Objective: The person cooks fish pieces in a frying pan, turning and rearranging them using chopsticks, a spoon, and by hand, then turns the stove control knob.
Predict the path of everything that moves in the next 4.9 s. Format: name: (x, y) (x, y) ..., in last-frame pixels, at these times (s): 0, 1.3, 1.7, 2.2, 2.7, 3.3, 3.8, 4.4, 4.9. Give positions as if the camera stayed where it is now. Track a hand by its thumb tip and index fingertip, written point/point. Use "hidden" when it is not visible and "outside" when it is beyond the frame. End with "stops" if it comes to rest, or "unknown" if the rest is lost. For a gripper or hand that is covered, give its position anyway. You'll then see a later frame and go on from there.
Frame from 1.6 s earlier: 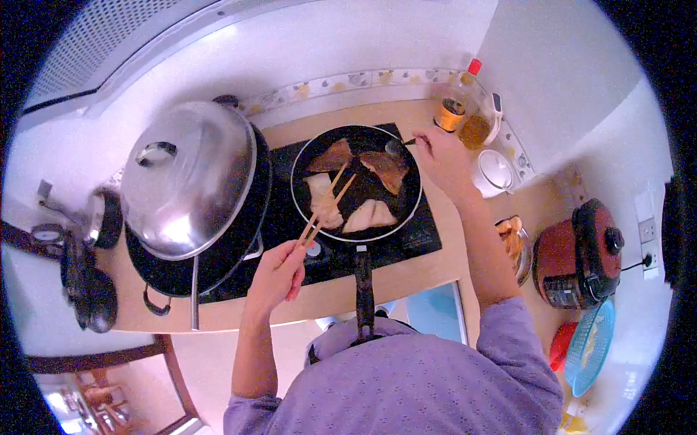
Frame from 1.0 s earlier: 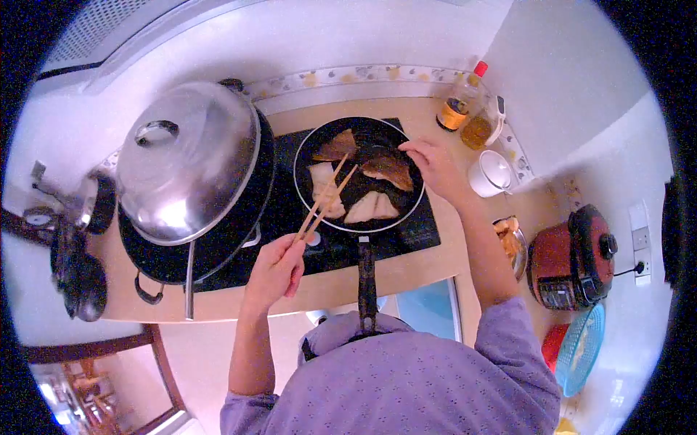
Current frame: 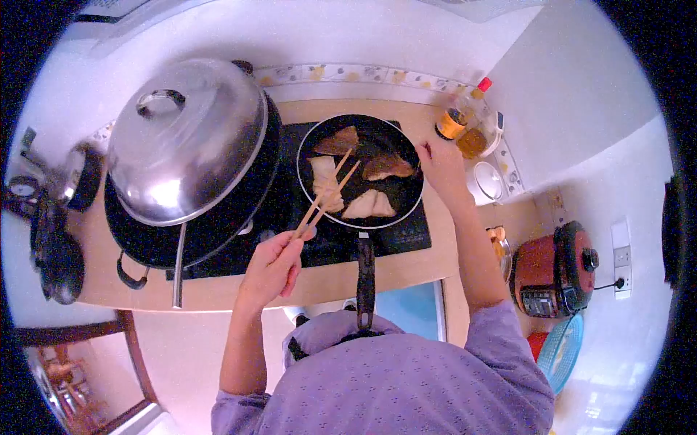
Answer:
wooden chopsticks: (321, 199) (329, 199) (315, 191) (322, 192) (332, 197) (315, 206) (320, 197) (327, 189) (334, 185)
metal spoon: (416, 169) (418, 172) (406, 167) (415, 180) (416, 180) (405, 180) (398, 171) (403, 163) (409, 171)
browned fish piece: (387, 166) (385, 154) stops
left hand: (299, 240)/(311, 238) (307, 240)/(319, 240) (297, 235)/(310, 234) (302, 233)/(310, 232) (314, 237)/(321, 235) (292, 249)/(301, 246) (304, 241)/(311, 237) (314, 233)/(319, 230) (320, 225)/(325, 224)
right hand: (420, 149)/(426, 150) (434, 161)/(434, 158) (423, 157)/(422, 154) (436, 168)/(435, 164) (441, 165)/(433, 169) (429, 162)/(423, 167) (413, 149)/(411, 158) (422, 141)/(419, 148) (425, 146)/(422, 154)

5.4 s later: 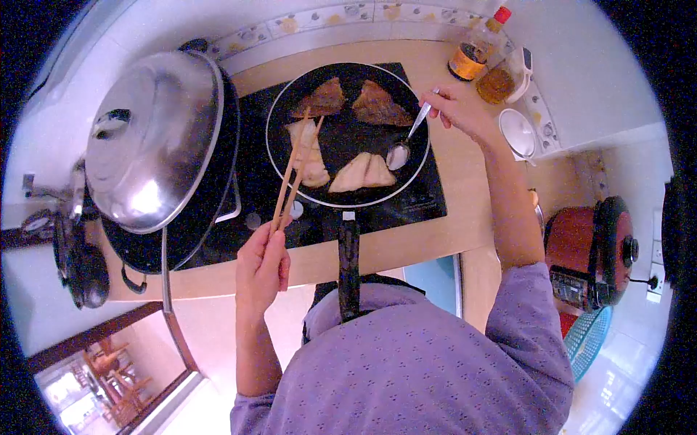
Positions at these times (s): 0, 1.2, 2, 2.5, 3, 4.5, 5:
wooden chopsticks: (293, 174) (320, 181) (307, 178) (295, 173) (287, 174) (284, 177) (290, 176)
metal spoon: (412, 133) (409, 140) (400, 145) (373, 125) (340, 129) (346, 118) (352, 127)
left hand: (279, 230)/(289, 221) (309, 244)/(307, 232) (299, 236)/(294, 223) (288, 236)/(284, 222) (282, 238)/(279, 224) stops
right hand: (423, 97)/(424, 108) (407, 95)/(415, 111) (393, 121)/(404, 131) (393, 103)/(388, 106) (349, 93)/(352, 107) (345, 81)/(350, 91) (347, 92)/(355, 103)

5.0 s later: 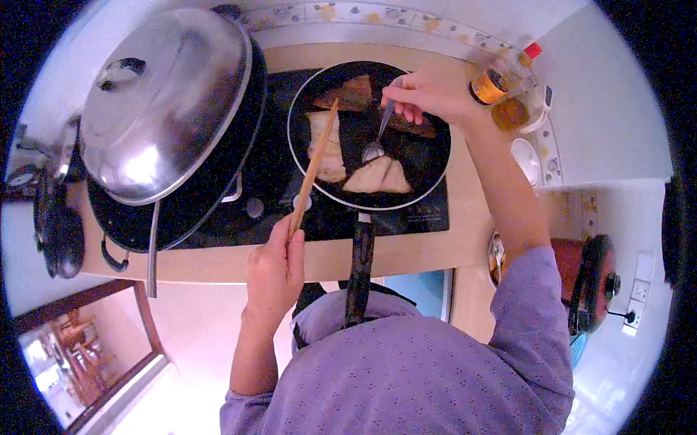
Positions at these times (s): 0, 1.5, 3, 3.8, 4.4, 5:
wooden chopsticks: (315, 166) (490, 184) (509, 267) (502, 270) (494, 272) (494, 272)
metal spoon: (382, 128) (439, 170) (460, 188) (455, 142) (445, 152) (438, 155)
left hand: (298, 234)/(294, 219) (482, 228)/(461, 221) (486, 282)/(477, 276) (339, 290)/(337, 283) (383, 293)/(372, 298) (365, 296)/(351, 296)
right hand: (386, 93)/(389, 106) (429, 206)/(429, 195) (442, 218)/(452, 207) (486, 136)/(473, 133) (472, 135)/(463, 141) (467, 135)/(457, 143)

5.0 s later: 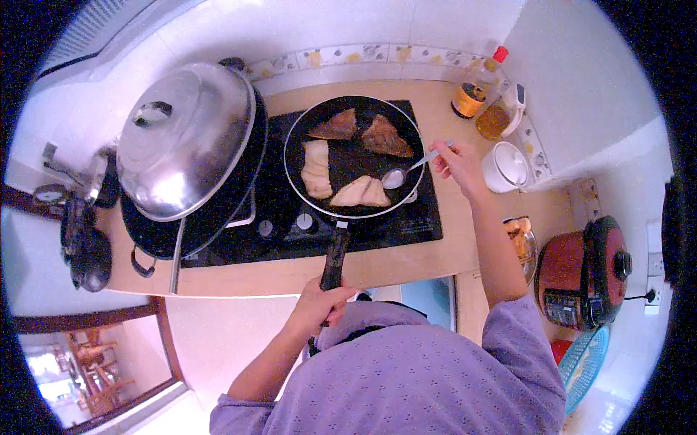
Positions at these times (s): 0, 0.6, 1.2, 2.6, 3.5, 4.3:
metal spoon: (415, 165) (408, 167) (404, 171) (399, 183) (396, 176) (389, 171)
left hand: (355, 290)/(344, 291) (325, 285)/(314, 282) stops
right hand: (436, 143)/(431, 152) (430, 146)/(425, 153) (418, 157)/(415, 160) (416, 179)/(420, 175) (413, 171)/(417, 167) (403, 167)/(407, 163)

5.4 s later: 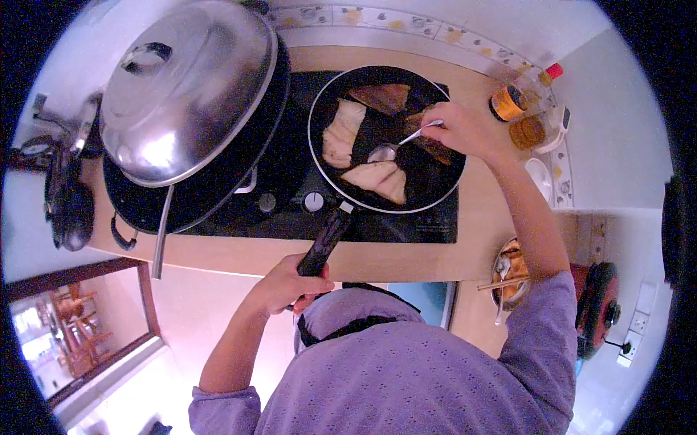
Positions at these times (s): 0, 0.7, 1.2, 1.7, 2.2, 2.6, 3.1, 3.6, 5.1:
metal spoon: (403, 142) (392, 141) (386, 143) (386, 144) (387, 143) (384, 145) (385, 146) (384, 147) (407, 151)
right hand: (426, 133)/(428, 127) (416, 128)/(415, 123) (411, 130)/(411, 126) (410, 130)/(410, 126) (411, 131)/(410, 126) (407, 132)/(406, 128) (406, 135)/(409, 130) (404, 135)/(407, 131) (421, 144)/(423, 140)

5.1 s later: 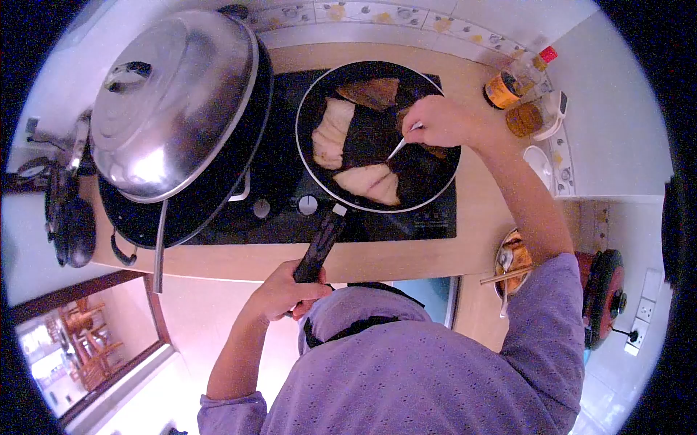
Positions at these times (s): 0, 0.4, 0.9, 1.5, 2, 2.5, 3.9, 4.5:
metal spoon: (397, 148) (400, 144) (378, 130) (345, 154) (351, 164) (357, 170) (374, 196) (366, 196)
pale triangular fish piece: (370, 183) (370, 178) (367, 179) (367, 179) (367, 179) (369, 182) (379, 172) (378, 172)
right hand: (412, 139)/(413, 135) (416, 133)/(418, 128) (405, 115)/(406, 110) (378, 154)/(371, 145) (391, 176)/(385, 167) (397, 188)/(392, 177) (407, 236)/(399, 215) (394, 242)/(386, 215)

